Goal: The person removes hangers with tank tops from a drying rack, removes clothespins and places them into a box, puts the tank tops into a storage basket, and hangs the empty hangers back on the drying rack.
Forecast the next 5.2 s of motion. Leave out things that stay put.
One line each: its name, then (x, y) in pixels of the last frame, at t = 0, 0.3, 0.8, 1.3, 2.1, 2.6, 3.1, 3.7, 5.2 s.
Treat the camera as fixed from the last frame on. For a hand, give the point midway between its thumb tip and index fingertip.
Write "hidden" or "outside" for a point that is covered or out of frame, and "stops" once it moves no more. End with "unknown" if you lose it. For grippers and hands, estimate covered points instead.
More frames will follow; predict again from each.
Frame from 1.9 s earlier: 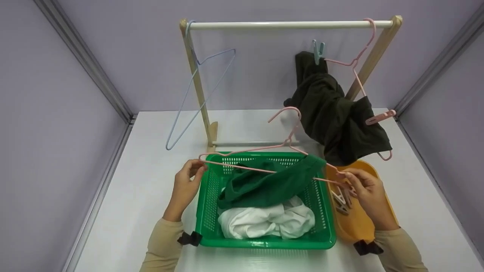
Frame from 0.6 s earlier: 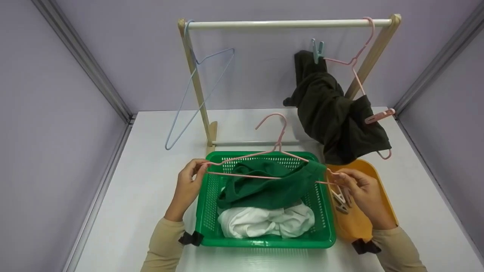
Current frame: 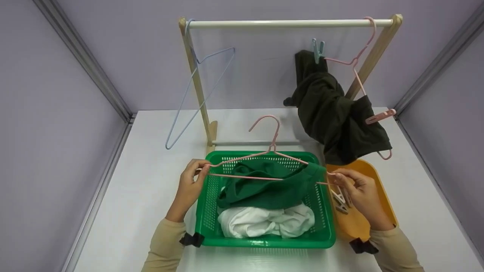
pink wire hanger: (270, 162) (268, 163) (266, 163) (266, 163) (259, 161) (249, 147) (251, 144) (254, 148) (259, 163)
left hand: (212, 164) (208, 162) (204, 161) (204, 162) (197, 161) (187, 158) (189, 158) (193, 159) (197, 162)
right hand: (334, 173) (331, 176) (325, 175) (324, 175) (335, 172) (340, 169) (326, 178) (308, 202) (338, 185)

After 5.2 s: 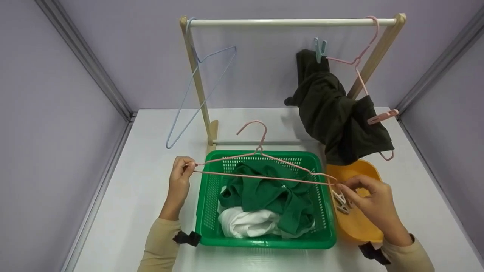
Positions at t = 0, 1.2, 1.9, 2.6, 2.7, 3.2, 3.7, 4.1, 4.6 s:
pink wire hanger: (260, 163) (265, 170) (263, 166) (287, 131) (288, 129) (301, 101) (308, 80) (307, 74) (308, 81)
left hand: (197, 162) (202, 157) (218, 157) (229, 169) (230, 170) (230, 171) (230, 171) (230, 170) (229, 167)
right hand: (339, 186) (320, 191) (316, 194) (330, 175) (329, 171) (333, 149) (338, 129) (335, 120) (333, 124)

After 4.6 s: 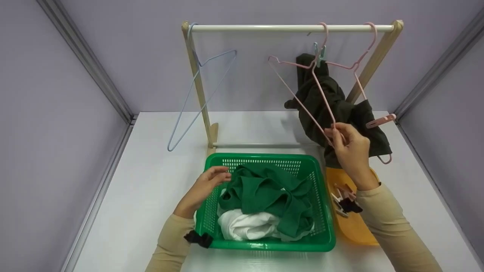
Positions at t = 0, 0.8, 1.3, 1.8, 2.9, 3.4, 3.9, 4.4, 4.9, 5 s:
right hand: (332, 127) (336, 132) (349, 137) (377, 135) (376, 128) (375, 129) (382, 129) (384, 131) stops

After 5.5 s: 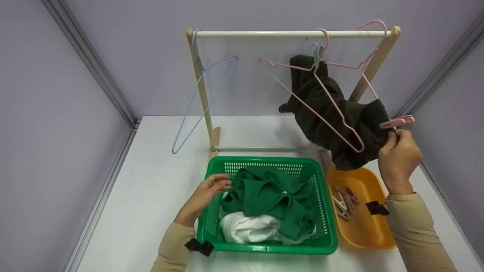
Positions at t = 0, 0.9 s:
pink wire hanger: (363, 79) (378, 86)
dark olive tank top: (337, 119) (350, 126)
right hand: (392, 131) (412, 142)

